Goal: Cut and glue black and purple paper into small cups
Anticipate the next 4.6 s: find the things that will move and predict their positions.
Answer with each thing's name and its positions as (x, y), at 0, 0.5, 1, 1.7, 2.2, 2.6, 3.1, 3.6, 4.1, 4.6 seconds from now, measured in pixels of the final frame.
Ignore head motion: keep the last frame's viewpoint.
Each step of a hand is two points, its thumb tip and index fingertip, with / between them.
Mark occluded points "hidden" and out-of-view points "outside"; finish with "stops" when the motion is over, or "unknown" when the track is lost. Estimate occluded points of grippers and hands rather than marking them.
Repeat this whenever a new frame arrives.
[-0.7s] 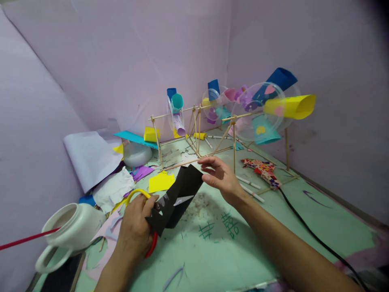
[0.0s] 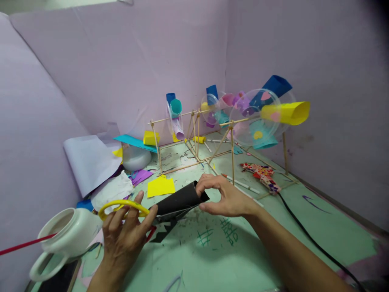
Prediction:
red and yellow handled scissors: (145, 218) (130, 213) (128, 203) (142, 206) (151, 208) (149, 230) (154, 227) (154, 228) (147, 236) (160, 234)
rolled black paper tube: (179, 203) (180, 185) (169, 183) (171, 222) (176, 215) (190, 189) (185, 198) (187, 196) (198, 180) (196, 186)
left hand: (144, 216)/(157, 210) (127, 215)/(134, 203) (140, 193)/(139, 188) (156, 198)/(160, 194) (166, 196)/(156, 192) (148, 235)/(151, 207) (151, 234)/(153, 207) (151, 236)/(156, 213) (148, 245)/(152, 217) (155, 244)/(160, 218)
right hand: (200, 206)/(198, 202) (207, 187)/(209, 188) (191, 192)/(194, 195) (178, 203)/(171, 198) (178, 210)/(171, 201) (195, 172)/(187, 177) (188, 182)/(179, 187) (189, 183)/(182, 186) (196, 178)/(197, 172) (186, 190)/(193, 178)

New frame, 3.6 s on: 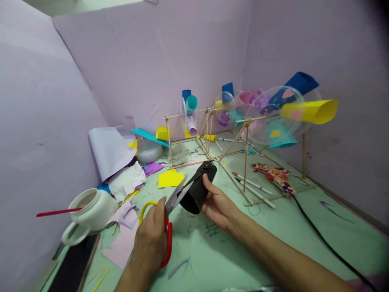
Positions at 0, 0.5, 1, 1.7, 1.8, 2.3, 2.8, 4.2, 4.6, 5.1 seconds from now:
red and yellow handled scissors: (166, 213) (161, 218) (171, 219) (175, 221) (176, 222) (174, 224) (174, 225) (179, 228) (163, 216) (154, 193)
rolled black paper tube: (198, 187) (210, 173) (208, 178) (210, 178) (209, 178) (207, 177) (216, 174) (217, 174) (213, 174) (199, 189)
black zigzag paper strip: hidden hidden hidden (201, 161) (196, 161) (186, 159) (208, 158) hidden (200, 165) (180, 183)
left hand: (163, 219)/(168, 200) (160, 226)/(165, 203) (166, 227)/(171, 206) (169, 228)/(174, 206) (173, 228)/(180, 207) (184, 227)/(183, 218) (171, 230)/(174, 216) (175, 234)/(177, 208) (172, 211)/(167, 203) (153, 191)/(151, 181)
right hand: (201, 175)/(193, 178) (209, 170)/(209, 166) (199, 180)/(205, 171) (202, 181)/(207, 171) (202, 180)/(207, 171) (202, 180)/(207, 170) (201, 180)/(214, 168) (203, 180)/(215, 168) (208, 175)/(211, 166) (210, 175)/(191, 185)

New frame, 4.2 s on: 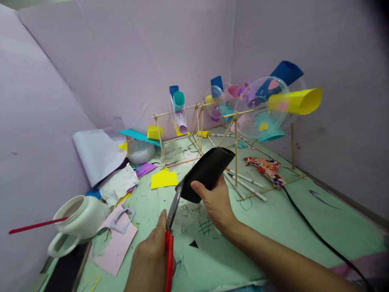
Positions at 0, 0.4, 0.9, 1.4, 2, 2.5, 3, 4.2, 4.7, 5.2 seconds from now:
red and yellow handled scissors: (168, 231) (151, 221) (145, 196) (137, 204) stops
rolled black paper tube: (205, 173) (202, 173) (188, 189) (186, 208) (186, 198) (185, 198) (179, 220) (171, 195) (172, 189) (179, 186)
black zigzag paper strip: hidden (188, 164) (168, 184) hidden hidden hidden hidden hidden hidden hidden
left hand: (166, 237)/(168, 210) (161, 214)/(157, 206) (144, 194)/(142, 183) (164, 196)/(171, 195) (169, 204)/(173, 206) (145, 181)/(147, 176) (174, 192)/(168, 183) (156, 185)/(156, 186) (153, 185)/(154, 184) (166, 193)/(166, 188)
right hand: (191, 180)/(204, 167) (196, 174)/(200, 165) (198, 174)/(181, 186) (181, 190)/(179, 204) (179, 193)/(180, 188) (181, 190)/(178, 191) (173, 233)/(174, 211) (202, 168)/(204, 185) (182, 200)/(185, 192) (189, 181)/(192, 184)

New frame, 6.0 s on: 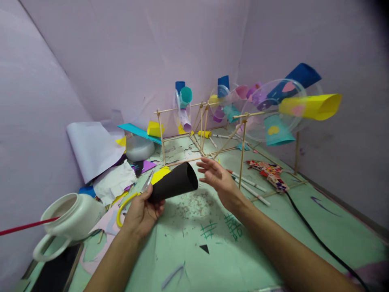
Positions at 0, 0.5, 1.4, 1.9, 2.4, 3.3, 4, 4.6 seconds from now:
rolled black paper tube: (174, 182) (191, 203) (187, 186) (186, 184) (188, 179) (185, 185) (183, 187) (182, 188)
left hand: (153, 186)/(156, 188) (185, 204)/(184, 214) (191, 209)/(190, 203) (188, 204)/(186, 201) (190, 207)/(181, 193) (188, 205)/(178, 192) unknown
right hand: (204, 173)/(201, 161) (187, 233)/(178, 189) (189, 193)/(187, 184) (188, 196)/(185, 185) (186, 197)/(186, 181) (187, 195)/(187, 178) (200, 171)/(199, 174) (199, 175)/(195, 171)

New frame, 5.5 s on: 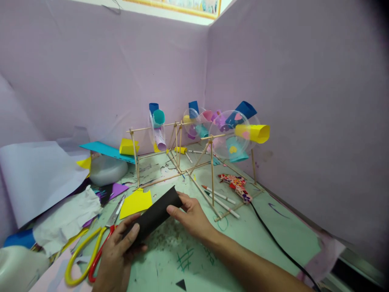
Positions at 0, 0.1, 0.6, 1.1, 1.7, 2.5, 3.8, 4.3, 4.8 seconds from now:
red and yellow handled scissors: (97, 247) (97, 247) (97, 247) (97, 247) (97, 247) (97, 247) (108, 241) (96, 230) (141, 238)
rolled black paper tube: (153, 217) (153, 217) (150, 217) (156, 225) (157, 224) (156, 208) (162, 199) (158, 210) (156, 207)
left hand: (142, 224)/(139, 215) (142, 224)/(140, 215) (137, 219)/(135, 218) (138, 221)/(142, 222) (139, 224)/(142, 224) (125, 223)/(119, 211) (98, 258)/(107, 240) (110, 224)/(98, 221) (137, 243)/(145, 217)
right hand: (167, 206)/(165, 205) (167, 207)/(164, 206) (166, 213)/(168, 207) (163, 215)/(164, 220) (170, 206)/(172, 214) (173, 201)/(170, 207) (179, 194)/(180, 194) (174, 202)/(175, 199) (172, 208)/(172, 204)

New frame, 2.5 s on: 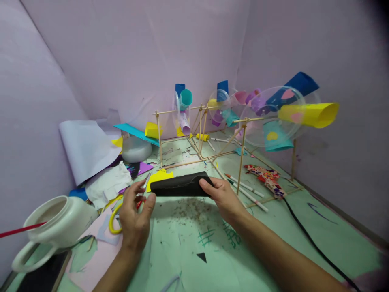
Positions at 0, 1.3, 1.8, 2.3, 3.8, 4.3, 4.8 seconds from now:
red and yellow handled scissors: (125, 211) (139, 207) (130, 195) (168, 209) (132, 197) (133, 202) (144, 203)
rolled black paper tube: (181, 186) (186, 178) (183, 187) (181, 184) (184, 182) (178, 192) (189, 181)
left hand: (154, 194)/(148, 183) (131, 218)/(137, 206) (141, 193)/(130, 189) (163, 213)/(169, 192) (143, 190)/(139, 186) (150, 188)/(145, 185) unknown
right hand: (199, 181)/(194, 187) (204, 176)/(205, 176) (199, 182)/(199, 180) (197, 187)/(196, 184) (203, 178)/(203, 177) (196, 187)/(193, 185) (203, 177)/(198, 179)

